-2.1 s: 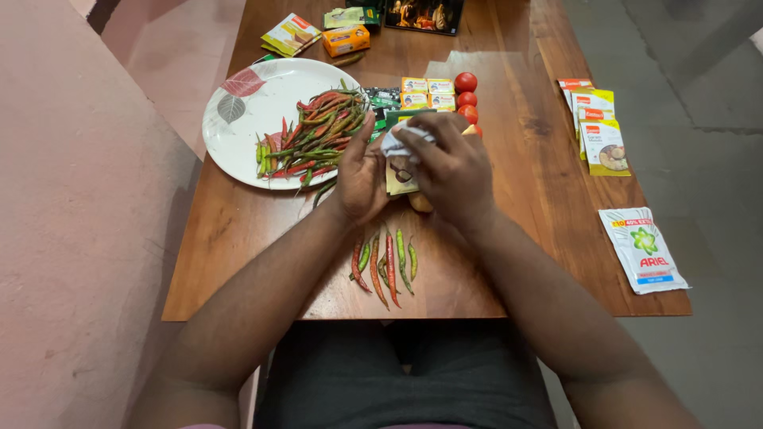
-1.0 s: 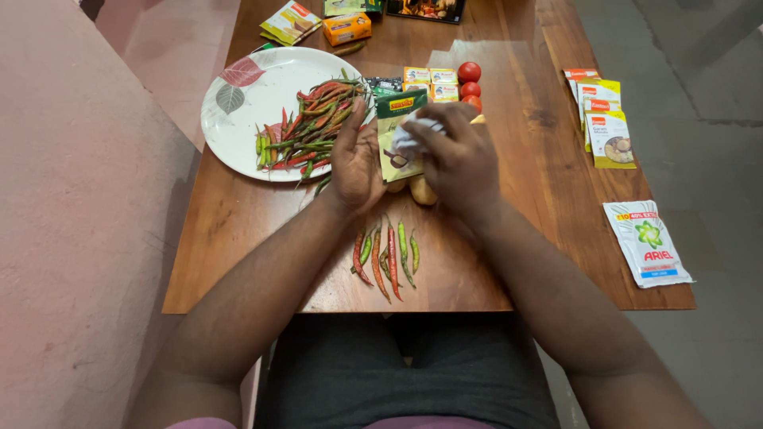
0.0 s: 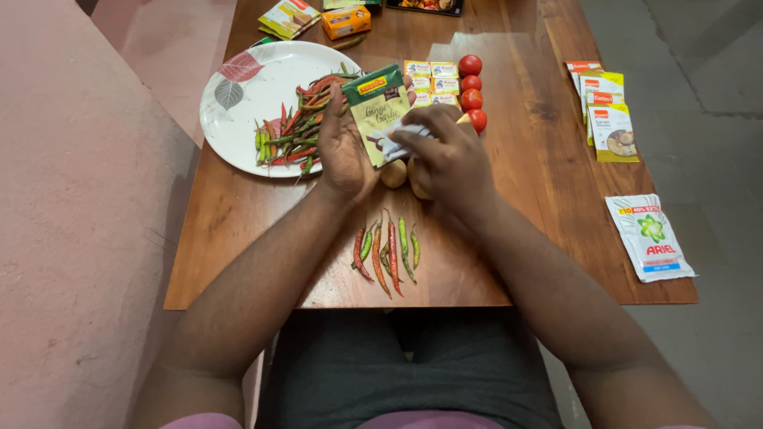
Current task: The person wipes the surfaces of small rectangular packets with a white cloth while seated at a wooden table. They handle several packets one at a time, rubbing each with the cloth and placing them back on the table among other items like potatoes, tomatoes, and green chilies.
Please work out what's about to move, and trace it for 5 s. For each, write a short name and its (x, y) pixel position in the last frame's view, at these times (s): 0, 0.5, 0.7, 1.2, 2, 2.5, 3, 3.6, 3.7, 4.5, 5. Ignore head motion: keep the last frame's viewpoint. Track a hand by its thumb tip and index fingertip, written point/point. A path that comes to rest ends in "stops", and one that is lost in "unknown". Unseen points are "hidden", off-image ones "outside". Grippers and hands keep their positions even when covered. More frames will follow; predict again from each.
white cloth: (403, 141) (402, 141) (385, 165) (417, 120) (399, 139) (426, 118) (388, 162) (403, 143) (409, 145) (386, 160) (390, 174)
green and yellow ginger garlic packet: (381, 117) (376, 113) (375, 113) (364, 112) (360, 112) (366, 111) (363, 114) (402, 142) (407, 149) (381, 135) (366, 119)
left hand: (328, 89)/(392, 78) (335, 91)/(383, 77) (332, 92)/(382, 76) (319, 89)/(359, 63) (339, 92)/(333, 76) (365, 94)/(378, 74) (306, 88)/(373, 66) (376, 107)/(431, 97) (385, 115)/(441, 108) (341, 96)/(405, 84) (337, 83)/(384, 74)
right hand: (415, 148)/(391, 133) (414, 153)/(391, 137) (391, 177)/(376, 165) (424, 139)/(421, 114) (401, 149)/(403, 132) (430, 126)/(426, 103) (403, 165)/(380, 153) (416, 153)/(403, 135) (421, 150)/(409, 128) (405, 166)/(388, 144) (402, 175)/(390, 166)

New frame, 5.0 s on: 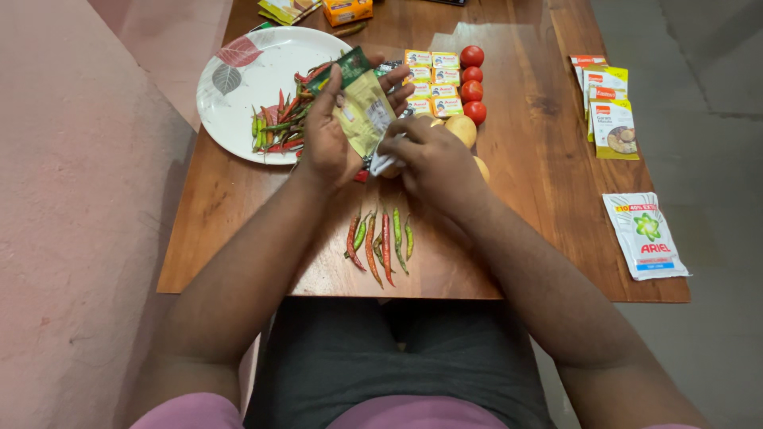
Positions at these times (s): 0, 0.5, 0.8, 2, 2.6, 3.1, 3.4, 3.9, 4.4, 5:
white cloth: (383, 161) (407, 125) (369, 162) (373, 159) (390, 139) (399, 134) (384, 151) (391, 137) (400, 118) (387, 128)
green and yellow ginger garlic packet: (360, 104) (358, 101) (356, 107) (351, 104) (348, 104) (351, 104) (360, 111) (371, 115) (391, 132) (393, 137)
left hand: (330, 66)/(379, 58) (309, 66)/(378, 52) (295, 74)/(376, 60) (287, 74)/(369, 57) (281, 74)/(363, 53) (283, 76)/(366, 56) (299, 78)/(381, 63) (315, 82)/(398, 67) (353, 89)/(421, 80) (355, 93)/(424, 89)
right hand: (395, 162)/(382, 153) (419, 138)/(406, 106) (383, 166)/(361, 156) (384, 162)/(367, 152) (401, 153)/(382, 140) (409, 146)/(389, 128) (394, 165)/(375, 141) (398, 143)/(393, 119) (420, 133)/(407, 104) (407, 145)/(383, 115)

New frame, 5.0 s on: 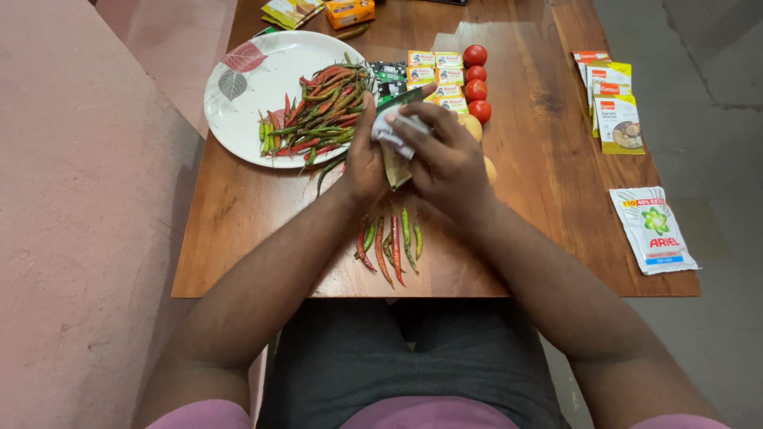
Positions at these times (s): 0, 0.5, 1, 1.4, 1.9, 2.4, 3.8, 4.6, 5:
white cloth: (395, 130) (382, 150) (386, 158) (380, 158) (389, 140) (403, 125) (405, 176) (516, 94) (560, 103)
green and yellow ginger garlic packet: (399, 138) (378, 118) (361, 109) (380, 115) (393, 129) (405, 145) (351, 101) (469, 35) (540, 76)
left hand: (361, 95)/(431, 90) (326, 88)/(402, 70) (297, 81)/(379, 59) (329, 85)/(396, 60) (351, 89)/(415, 71) (379, 99)/(439, 87) (303, 75)/(368, 45) (403, 111)/(381, 68) (412, 118)/(413, 92)
right hand: (414, 147)/(392, 118) (401, 161)/(378, 140) (393, 172)/(380, 149) (395, 164)/(376, 142) (412, 149)/(387, 121) (425, 138)/(403, 108) (424, 180)/(409, 167) (508, 71)/(512, 70) (555, 73)/(557, 72)

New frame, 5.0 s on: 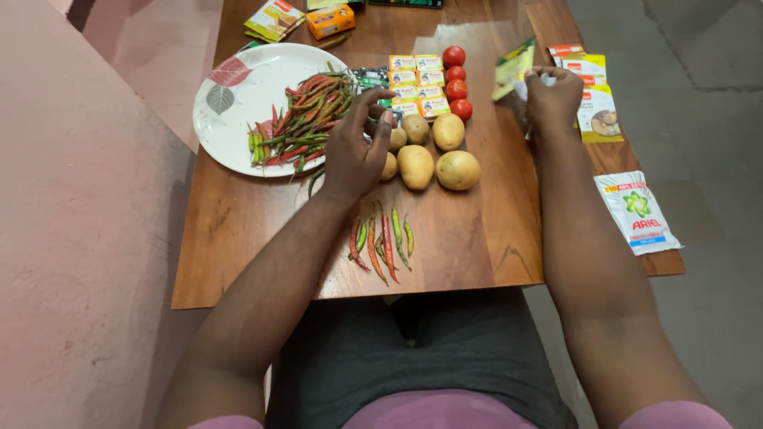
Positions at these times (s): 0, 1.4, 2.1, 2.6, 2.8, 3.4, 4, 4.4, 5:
white cloth: (534, 93) (518, 70) (527, 66) (539, 73) (538, 67) (359, 133) (356, 130) (359, 112) (389, 103)
green and yellow ginger garlic packet: (514, 69) (477, 67) stops
green and yellow ginger garlic packet: (334, 2) hidden hidden hidden (366, 30) (359, 124) (358, 136) (360, 140) (364, 140)
left hand: (389, 115)/(388, 90) (344, 7)/outside outside outside (334, 23)/(339, 14) (327, 79)/(388, 70) (312, 85)/(385, 67) (328, 84)/(399, 78) (329, 81)/(398, 84)
right hand: (526, 65)/(529, 63) (540, 37)/(525, 50) (543, 41)/(532, 54) (576, 50)/(553, 47) (566, 54)/(562, 43) (377, 146)/(359, 122) (372, 148)/(348, 124) (373, 142)/(355, 109) (388, 127)/(371, 94)

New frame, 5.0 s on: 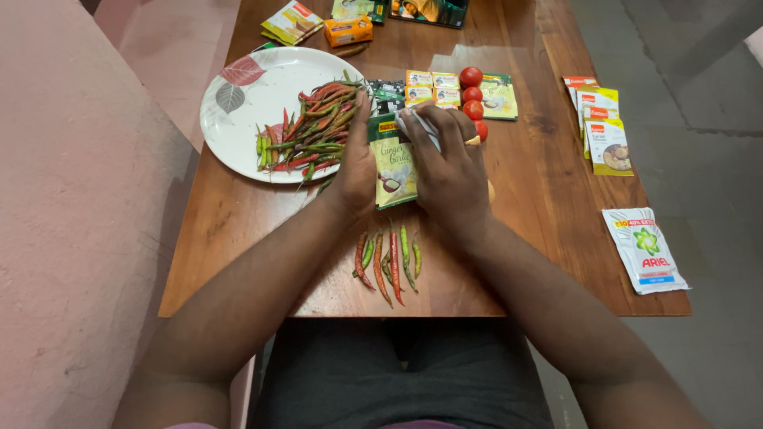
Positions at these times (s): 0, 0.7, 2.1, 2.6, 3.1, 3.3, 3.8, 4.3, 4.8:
white cloth: (420, 125) (384, 159) (388, 146) (382, 144) (392, 168) (395, 160) (428, 171) (446, 153) (383, 147)
green and yellow ginger garlic packet: (393, 161) (387, 148) (380, 135) (386, 147) (360, 131) (360, 129) (403, 102) (382, 106) (380, 104)
left hand: (357, 95)/(427, 105) (355, 90)/(410, 90) (333, 86)/(402, 76) (331, 91)/(419, 88) (320, 81)/(379, 72) (311, 80)/(374, 74) (344, 85)/(379, 75) (380, 97)/(380, 87) (346, 85)/(390, 71)
right hand: (416, 149)/(404, 114) (388, 192)/(373, 164) (387, 165)/(376, 142) (391, 173)/(375, 151) (385, 194)/(370, 172) (388, 181)/(379, 152) (419, 139)/(420, 121) (431, 133)/(442, 118) (406, 163)/(387, 154)

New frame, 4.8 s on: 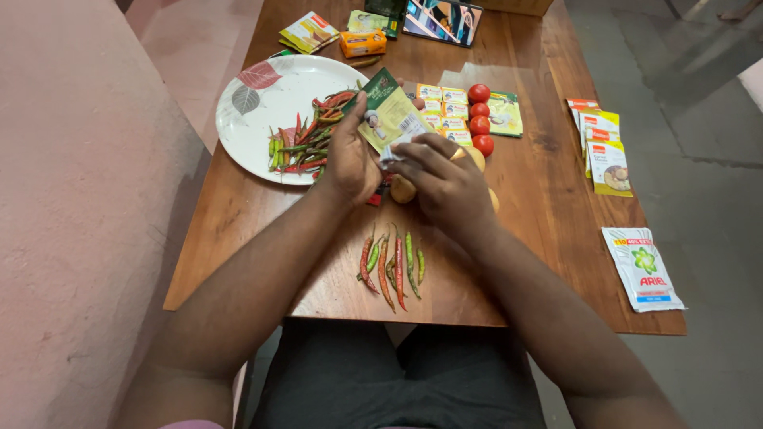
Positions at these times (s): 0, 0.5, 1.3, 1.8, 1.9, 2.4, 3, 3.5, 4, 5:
white cloth: (392, 155) (406, 156) (388, 157) (403, 148) (422, 137) (434, 127) (434, 128) (414, 145) (407, 158) (412, 172)
green and yellow ginger garlic packet: (390, 114) (389, 121) (398, 133) (408, 154) (409, 155) (409, 161) (410, 160) (405, 164) (402, 153) (402, 143)
left hand: (358, 94)/(401, 83) (353, 97)/(400, 91) (352, 100)/(413, 105) (360, 103)/(426, 113) (367, 113)/(428, 116) (379, 123)/(422, 130) (383, 127)/(425, 120) (387, 124)/(428, 120) (380, 116)/(407, 126) (403, 129)/(406, 129)
right hand: (414, 172)/(396, 162) (422, 173)/(405, 167) (408, 174)/(392, 158) (409, 169)/(393, 147) (424, 156)/(409, 131) (441, 152)/(423, 127) (451, 154)/(433, 126) (424, 168)/(407, 143) (417, 178)/(398, 158) (417, 189)/(407, 173)

